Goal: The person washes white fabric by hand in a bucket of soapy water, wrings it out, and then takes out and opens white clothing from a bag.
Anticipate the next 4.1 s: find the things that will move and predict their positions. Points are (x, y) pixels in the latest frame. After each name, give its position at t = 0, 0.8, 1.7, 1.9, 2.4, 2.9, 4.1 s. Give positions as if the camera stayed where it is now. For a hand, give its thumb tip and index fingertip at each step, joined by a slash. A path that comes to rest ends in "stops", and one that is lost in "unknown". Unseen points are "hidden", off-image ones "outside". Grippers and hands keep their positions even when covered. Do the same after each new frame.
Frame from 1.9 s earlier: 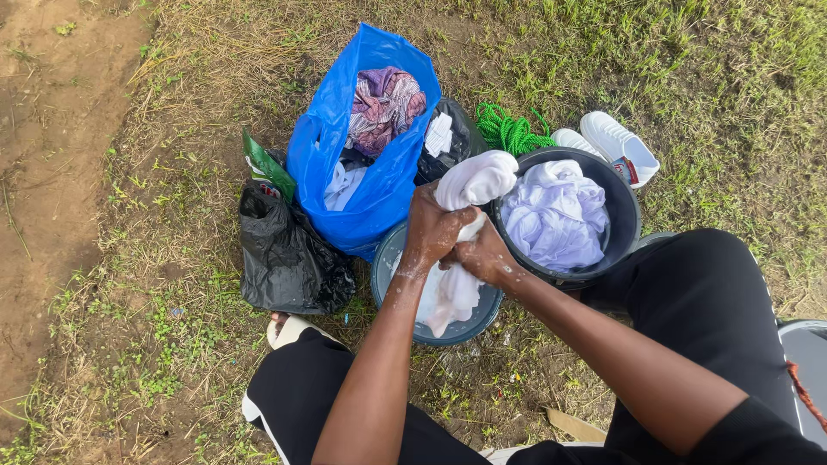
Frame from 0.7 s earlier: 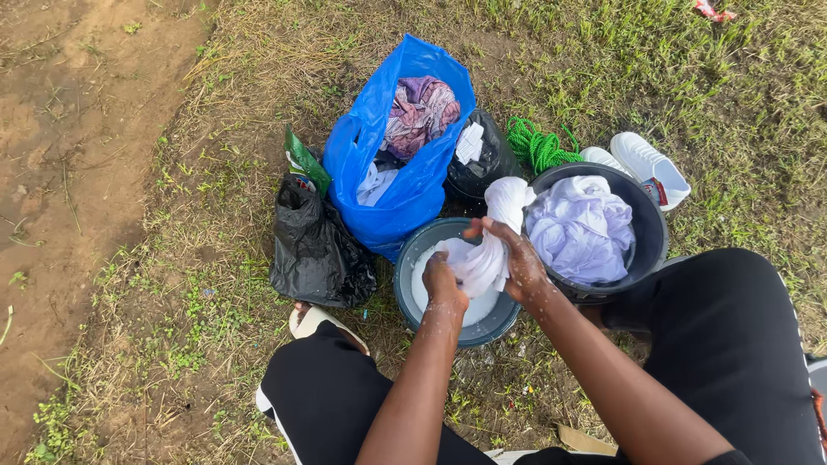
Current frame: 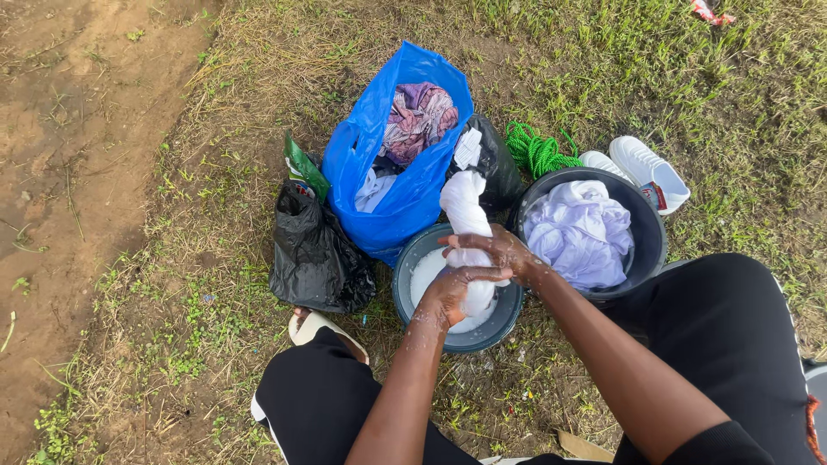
wet white cloth: (469, 239) (454, 219) (465, 236) (465, 216) (458, 201) (468, 215) (601, 215)
left hand: (490, 265)/(499, 258) (495, 273)/(487, 274) (516, 283)/(513, 271) (499, 280)/(503, 277) (482, 274)/(461, 266) (473, 267)/(457, 267) (480, 283)/(459, 257)
right hand: (460, 228)/(443, 234) (453, 259)/(459, 234) (486, 257)/(455, 253) (464, 254)/(456, 233) (440, 240)/(473, 217) (451, 225)/(477, 228) (494, 277)/(489, 271)

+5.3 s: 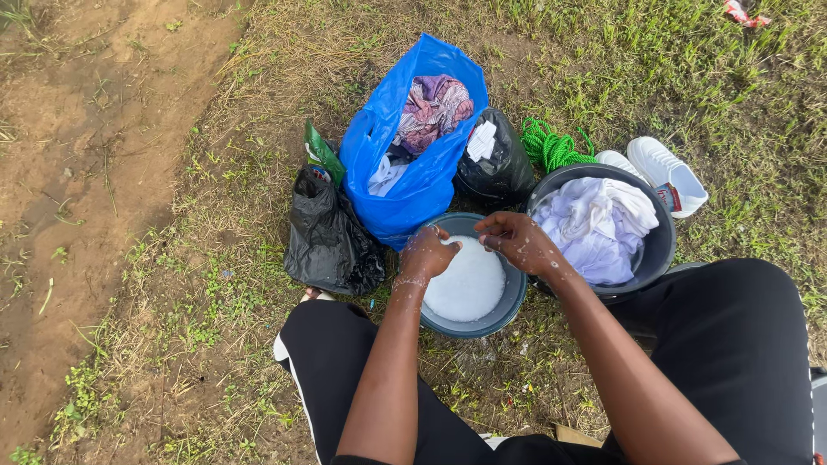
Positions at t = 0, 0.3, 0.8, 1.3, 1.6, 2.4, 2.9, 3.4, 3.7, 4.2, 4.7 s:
blue plastic bag: (411, 146) (411, 146) (411, 146) (411, 147) (401, 156) (413, 157) (416, 160) (415, 164) (415, 160) (420, 151) (417, 157)
white garment: (386, 177) (386, 177) (386, 177) (386, 177) (386, 177) (386, 177) (400, 193) (410, 111) (389, 121) (410, 138) (424, 157)
left hand: (460, 243)/(444, 236) (458, 251)/(437, 240) (374, 196)/(368, 185) (388, 191)/(384, 172) (344, 193)/(310, 160) (355, 199)/(347, 201) (336, 206)/(326, 208) (347, 206)/(337, 205) (355, 200)/(344, 200) (424, 184)/(414, 174) (436, 221)/(427, 222)
right hand: (482, 241)/(479, 229) (479, 226)/(478, 211) (431, 187)/(426, 182) (434, 243)/(444, 243) (420, 247)/(423, 250) (408, 238)/(408, 236) (431, 205)/(437, 201) (440, 112)/(438, 105) (407, 149)/(416, 119) (433, 170)/(436, 125) (458, 306)/(466, 282)

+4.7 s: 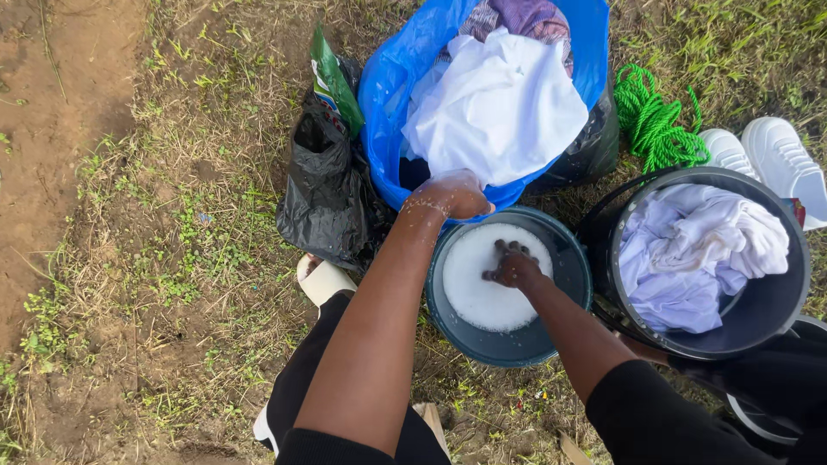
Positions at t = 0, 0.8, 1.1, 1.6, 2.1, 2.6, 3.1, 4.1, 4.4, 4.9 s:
blue plastic bag: (482, 101) (481, 80) (475, 72) (484, 70) (484, 70) (480, 86) (495, 89) (471, 91) (427, 97) (474, 89)
pink and purple patterned cloth: (523, 26) (523, 26) (523, 26) (523, 26) (523, 26) (523, 26) (547, 20) (486, 39) stops
white garment: (494, 107) (494, 107) (498, 110) (540, 189) (512, 287) (475, 315) stops
white garment with elastic band: hidden hidden hidden hidden hidden hidden hidden (408, 93) (531, 55) (494, 267)
left hand: (492, 210)/(475, 202) (413, 120)/(397, 110) (402, 120)/(405, 116) (511, 186)/(491, 165) (517, 274)/(509, 236) (428, 189)/(430, 185) (449, 171)/(452, 142) (369, 122)/(325, 81) (370, 129)/(321, 80) (399, 156)/(394, 148)
right hand: (484, 279)/(499, 247) (490, 179)/(518, 184) (469, 111)/(498, 77) (541, 231)/(516, 226) (581, 261)/(588, 232) (501, 208)/(498, 207) (545, 114)/(556, 115) (433, 70)/(441, 55) outside (511, 256)/(517, 237)

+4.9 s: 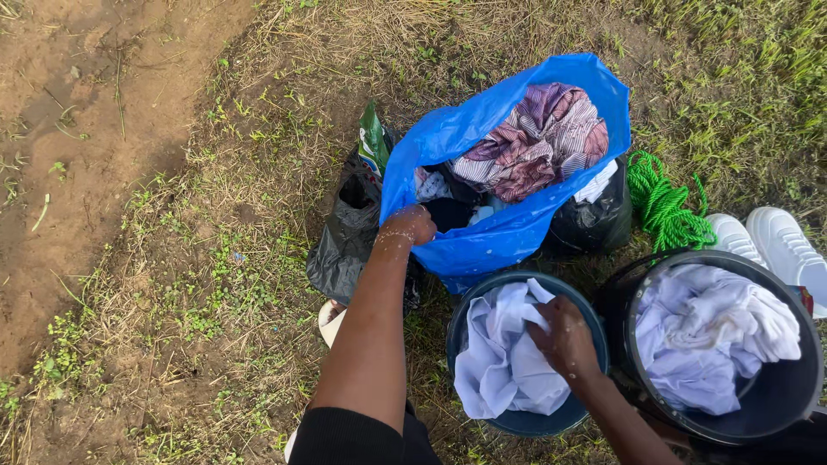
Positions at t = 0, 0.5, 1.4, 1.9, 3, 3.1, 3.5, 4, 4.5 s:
blue plastic bag: (501, 172) (509, 169) (500, 172) (506, 172) (474, 243) (470, 261) outside stops
white shorts: hidden hidden hidden hidden (708, 86) (717, 121) (747, 213) outside outside
left hand: (427, 223)/(422, 214) (439, 233)/(433, 224) (419, 207)/(386, 175) (417, 218)/(397, 191) (436, 225)/(428, 199) (445, 224)/(441, 207) (537, 305)/(539, 273) outside/(722, 376) outside/(737, 349)
right hand: (530, 326)/(536, 308) (494, 296)/(506, 295) (423, 198)/(422, 190) (436, 198)/(431, 180) outside outside outside outside outside

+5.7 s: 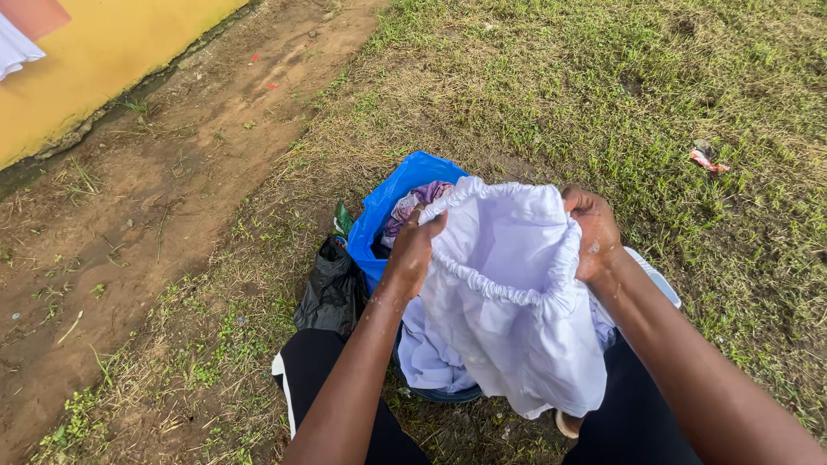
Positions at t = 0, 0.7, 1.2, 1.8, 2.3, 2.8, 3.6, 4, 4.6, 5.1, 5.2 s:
white shorts: (510, 294) (492, 307) (484, 291) (493, 275) (493, 271) (486, 268) (499, 248) (478, 244) (486, 261) (477, 204) (490, 211)
left hand: (449, 215)/(443, 198) (455, 230)/(478, 228) (439, 248)/(437, 221) (494, 225)/(487, 214) (492, 218)/(483, 213) (399, 209)/(391, 226) (427, 236)/(446, 227) (468, 189)/(443, 189) (468, 217)/(444, 215) (382, 207)/(393, 206) (430, 214)/(401, 206)
right hand: (565, 212)/(558, 211) (537, 228)/(544, 211) (527, 203)/(525, 196) (480, 266)/(485, 251) (510, 217)/(494, 212) (560, 181)/(536, 187) (612, 167)/(583, 178) (491, 255)/(505, 238) (471, 215)/(462, 213) (538, 105)/(534, 96) (526, 110)/(524, 107)

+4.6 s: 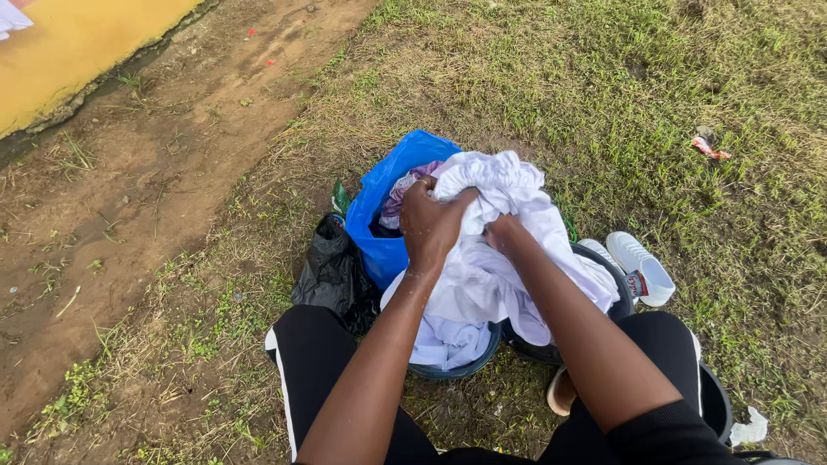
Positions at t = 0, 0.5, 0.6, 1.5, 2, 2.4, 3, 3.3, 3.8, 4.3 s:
white shorts: (491, 239) (485, 179) (499, 184) (514, 249) (480, 178) (489, 217) (508, 245) (506, 227) (424, 230) (470, 267)
left hand: (475, 192)/(450, 190) (387, 180)/(398, 181) (437, 189)/(407, 181) (422, 206)/(432, 203) (518, 222)/(493, 179) (492, 237)/(485, 214) (417, 177)/(398, 201) (409, 164)/(426, 167) (456, 86)/(480, 82) (480, 201)/(446, 185)
right hand: (477, 193)/(468, 191) (555, 71)/(551, 63) (543, 77)/(540, 75) (566, 172)/(609, 147) (482, 210)/(475, 213) (474, 184)/(464, 185) (511, 181)/(501, 186) (624, 123)/(626, 131) (481, 213)/(490, 209) (551, 137)/(565, 125)

